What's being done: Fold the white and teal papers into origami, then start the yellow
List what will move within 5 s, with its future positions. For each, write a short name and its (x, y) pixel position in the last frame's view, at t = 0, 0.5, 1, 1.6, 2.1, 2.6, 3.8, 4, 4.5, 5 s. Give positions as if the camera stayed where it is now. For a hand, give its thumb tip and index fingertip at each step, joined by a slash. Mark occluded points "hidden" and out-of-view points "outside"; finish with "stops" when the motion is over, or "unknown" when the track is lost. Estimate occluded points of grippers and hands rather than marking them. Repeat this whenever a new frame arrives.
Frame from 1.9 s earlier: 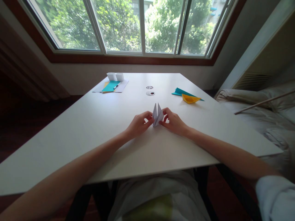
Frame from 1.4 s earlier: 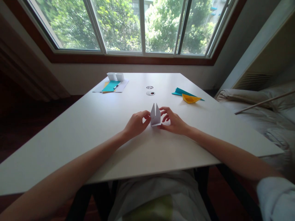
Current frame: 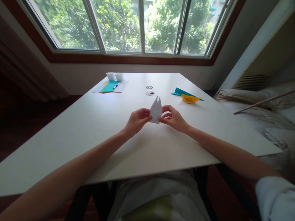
white origami paper crane: (156, 111) (156, 109) (153, 109) (153, 110) (155, 110) (156, 121) (156, 115) (156, 114) (155, 120) (155, 120)
left hand: (155, 118)/(152, 114) (154, 118)/(151, 116) (154, 117)/(153, 115) (156, 121)/(154, 117) (154, 118)/(155, 116) (153, 122)/(155, 114) (156, 120)/(155, 120) (157, 119)/(155, 118) (153, 124)/(150, 126) (153, 125)/(150, 120)
right hand: (159, 120)/(160, 111) (159, 120)/(161, 118) (159, 123)/(156, 115) (158, 125)/(157, 117) (160, 120)/(158, 117) (161, 123)/(159, 122) (159, 122)/(159, 121) (159, 120)/(159, 121) (159, 124)/(160, 125) (159, 124)/(159, 120)

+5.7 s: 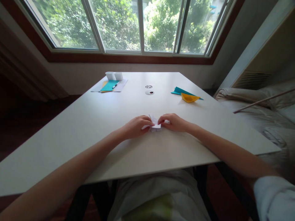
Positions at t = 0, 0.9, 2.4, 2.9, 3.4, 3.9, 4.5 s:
white origami paper crane: (155, 123) (156, 126) (160, 111) (158, 129) (156, 127) stops
left hand: (150, 128)/(156, 128) (152, 122)/(149, 120) (153, 119)/(152, 109) (148, 128)/(154, 129) (148, 130)/(154, 128) (152, 124)/(152, 126) (152, 124)/(152, 125)
right hand: (162, 124)/(159, 126) (159, 127)/(158, 124) (163, 113)/(164, 114) (164, 127)/(157, 128) (163, 129)/(158, 128) (161, 123)/(160, 121) (160, 123)/(158, 119)

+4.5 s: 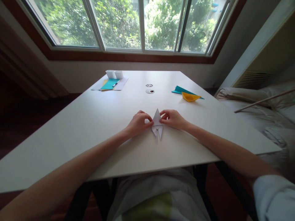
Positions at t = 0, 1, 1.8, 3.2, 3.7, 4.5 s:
white origami paper crane: (157, 124) (158, 127) (155, 124) (159, 117) (158, 118) (158, 124)
left hand: (152, 123)/(152, 124) (152, 127)/(157, 129) (148, 127)/(154, 124) (154, 112)/(154, 110) (156, 122)/(155, 107) (154, 119)/(154, 116)
right hand: (161, 121)/(158, 117) (158, 125)/(157, 122) (162, 129)/(155, 127) (164, 110)/(164, 110) (162, 114)/(161, 113) (161, 118)/(160, 118)

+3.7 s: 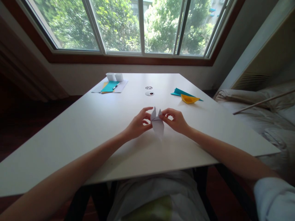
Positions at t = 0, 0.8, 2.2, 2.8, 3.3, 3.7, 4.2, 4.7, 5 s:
white origami paper crane: (157, 121) (157, 127) (156, 128) (155, 128) (157, 128) (158, 129) stops
left hand: (155, 125)/(154, 110) (153, 121)/(153, 119) (153, 117)/(152, 117) (155, 116)/(153, 116) (154, 116)/(151, 114) (155, 121)/(153, 120) stops
right hand: (161, 117)/(160, 116) (161, 120)/(159, 121) (159, 123)/(159, 124) (159, 123)/(159, 124) (161, 123)/(161, 124) (161, 123)/(161, 124) (158, 120)/(159, 120) stops

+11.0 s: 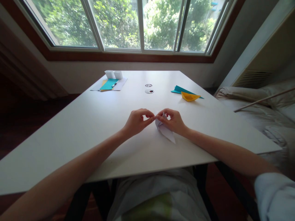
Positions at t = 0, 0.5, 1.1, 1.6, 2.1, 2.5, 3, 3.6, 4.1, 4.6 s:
white origami paper crane: (164, 127) (159, 125) (158, 127) (157, 127) (156, 125) (159, 114) (153, 114) (157, 115) stops
right hand: (157, 116)/(158, 118) (159, 117)/(158, 114) (159, 119)/(160, 119) (162, 120)/(163, 120) (166, 122)/(166, 121) (165, 115)/(167, 115) (162, 117)/(165, 109) (161, 111)/(160, 112) stops

